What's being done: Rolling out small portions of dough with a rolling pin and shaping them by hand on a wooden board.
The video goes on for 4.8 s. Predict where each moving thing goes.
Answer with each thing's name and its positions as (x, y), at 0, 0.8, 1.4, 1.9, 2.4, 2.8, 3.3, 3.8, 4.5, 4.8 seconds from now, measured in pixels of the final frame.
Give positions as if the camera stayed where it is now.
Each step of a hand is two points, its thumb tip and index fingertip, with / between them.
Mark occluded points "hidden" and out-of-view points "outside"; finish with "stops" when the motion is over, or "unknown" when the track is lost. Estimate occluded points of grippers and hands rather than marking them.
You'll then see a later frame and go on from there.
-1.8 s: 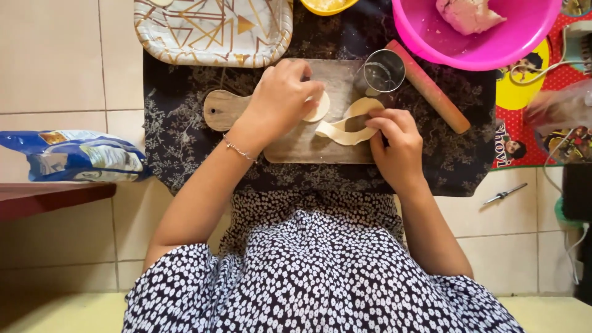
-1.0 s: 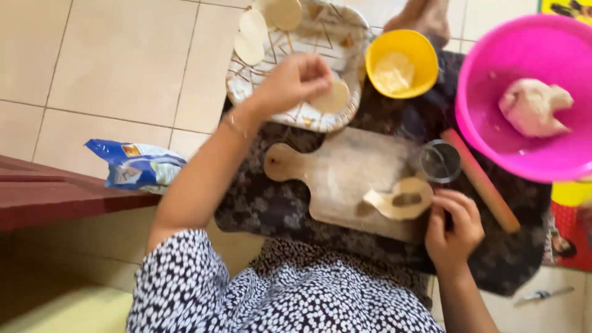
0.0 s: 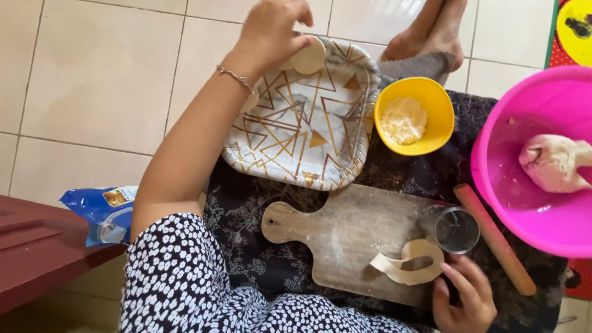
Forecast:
small piece of scrap dough: (410, 265) (387, 153) (348, 174) (329, 166) (343, 145) hidden hidden hidden hidden hidden
small steel cup cutter: (455, 230) (455, 230) (440, 114) (438, 110) stops
left hand: (307, 37)/(306, 23) (361, 112)/(392, 119) (343, 116)/(352, 129) (325, 107)/(330, 131) (334, 117)/(346, 108) (306, 97)/(310, 135) (282, 94)/(293, 127) (292, 95)/(299, 122) stops
right hand: (439, 279)/(441, 267) (408, 178)/(410, 152) (422, 129)/(421, 122) (384, 77)/(377, 69) (394, 50)/(391, 46) (400, 40)/(398, 43) (393, 121)/(391, 112) (318, 203)/(348, 150) (337, 192)/(364, 144) (307, 232)/(334, 177)

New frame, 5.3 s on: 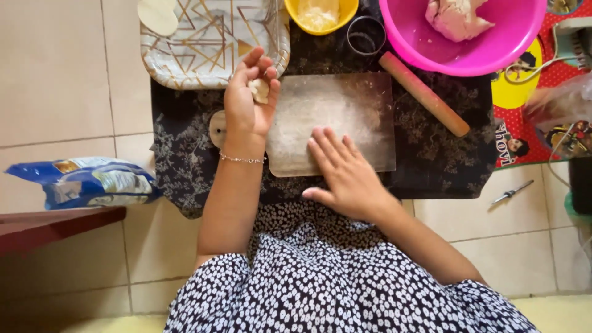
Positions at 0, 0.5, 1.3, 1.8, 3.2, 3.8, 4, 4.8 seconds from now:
small piece of scrap dough: (258, 91) (258, 86) (364, 71) hidden hidden (355, 76) (373, 72) (377, 80)
left hand: (255, 68)/(258, 48) (248, 61)/(261, 45) (302, 59)/(315, 48) (276, 56)/(294, 68) (271, 65)/(294, 65) (278, 66)/(298, 69) (278, 67)/(298, 70) (281, 59)/(299, 69)
right hand: (307, 188)/(319, 131) (303, 192)/(309, 136) (372, 53)/(355, 58) (419, 39)/(390, 88) (356, 63)/(354, 66) (364, 64)/(355, 62) (380, 68)/(363, 65) (383, 64)/(367, 61)

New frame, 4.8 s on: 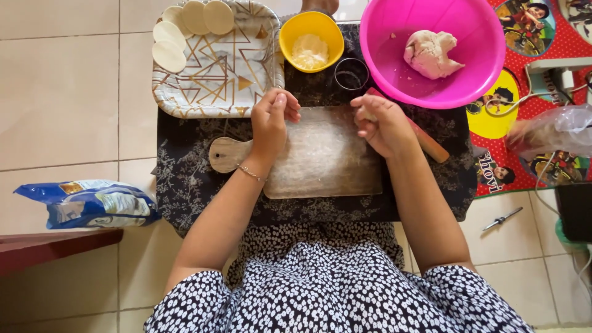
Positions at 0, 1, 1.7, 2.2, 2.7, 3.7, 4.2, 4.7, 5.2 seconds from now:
small piece of scrap dough: (364, 114) (328, 117) (289, 113) (257, 117) (286, 113) (274, 116) (267, 117) hidden hidden
left hand: (280, 94)/(295, 103) (309, 97)/(334, 110) (284, 106)/(295, 97) (243, 79)/(265, 103) (276, 100)/(289, 97) (245, 85)/(259, 119) (269, 88)/(276, 94) (255, 93)/(269, 99) (249, 82)/(260, 107)
right hand: (368, 100)/(355, 98) (329, 126)/(335, 103) (348, 112)/(353, 90) (350, 105)/(349, 96) (353, 102)/(352, 96) (351, 105)/(350, 101) (357, 103)/(348, 98) (364, 100)/(349, 99) (368, 99)/(351, 97)

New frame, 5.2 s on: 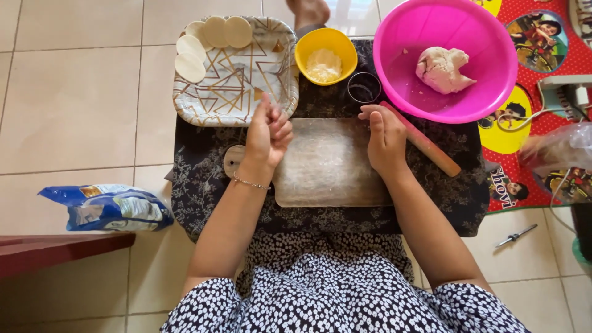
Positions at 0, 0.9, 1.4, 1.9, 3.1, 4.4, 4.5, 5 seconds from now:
small piece of scrap dough: hidden hidden hidden (287, 121) (273, 121) hidden hidden hidden
left hand: (261, 93)/(271, 118) (246, 92)/(256, 125) (278, 101)/(278, 105) (279, 111)/(286, 103) (273, 101)/(281, 101) (240, 95)/(249, 130) (243, 94)/(250, 128) (223, 97)/(249, 129)

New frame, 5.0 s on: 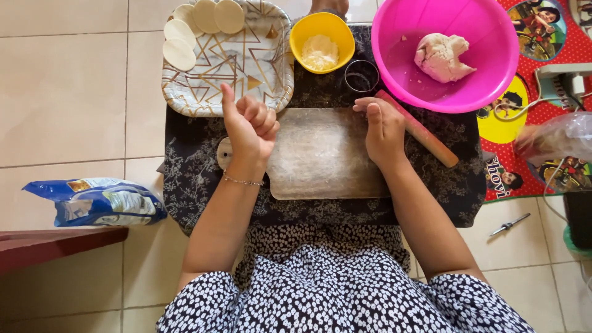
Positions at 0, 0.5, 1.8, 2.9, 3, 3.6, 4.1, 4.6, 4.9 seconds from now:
small piece of scrap dough: hidden (264, 115) (348, 108) (359, 107) (359, 108) hidden hidden hidden (375, 102)
left hand: (218, 86)/(245, 120) (258, 102)/(271, 87) (261, 85)/(297, 83) (265, 89)/(294, 86) (267, 89)/(295, 87) (270, 94)/(295, 86) stops
right hand: (374, 104)/(355, 105) (370, 105)/(354, 99) (346, 108)/(340, 96) (365, 103)/(357, 93) (365, 105)/(355, 93) (387, 78)/(382, 118) (369, 95)/(361, 84) (399, 78)/(379, 116) (396, 83)/(376, 107)

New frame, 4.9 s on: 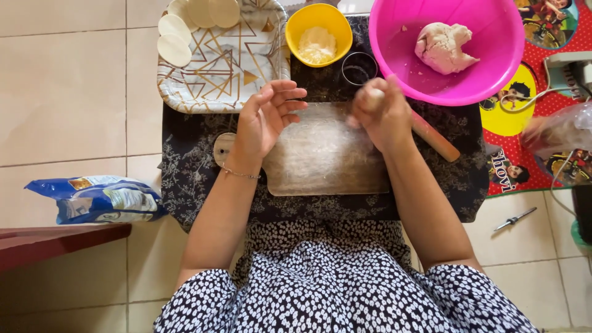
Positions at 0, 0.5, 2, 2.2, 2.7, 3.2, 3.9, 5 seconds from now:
small piece of scrap dough: (373, 96) hidden (351, 102) (362, 108) (366, 110) (341, 117) (306, 126) (312, 125)
left hand: (267, 90)/(292, 82) (268, 92)/(290, 88) (275, 86)/(304, 91) (270, 84)/(299, 90) (273, 85)/(303, 95) (288, 77)/(305, 105) (286, 81)/(335, 97) (278, 71)/(346, 64)
right hand: (393, 76)/(373, 101) (378, 81)/(369, 103) (359, 90)/(345, 91) (369, 83)/(353, 100) (378, 84)/(362, 108) (325, 115)/(324, 98) (310, 123)/(313, 131) (316, 117)/(311, 122)

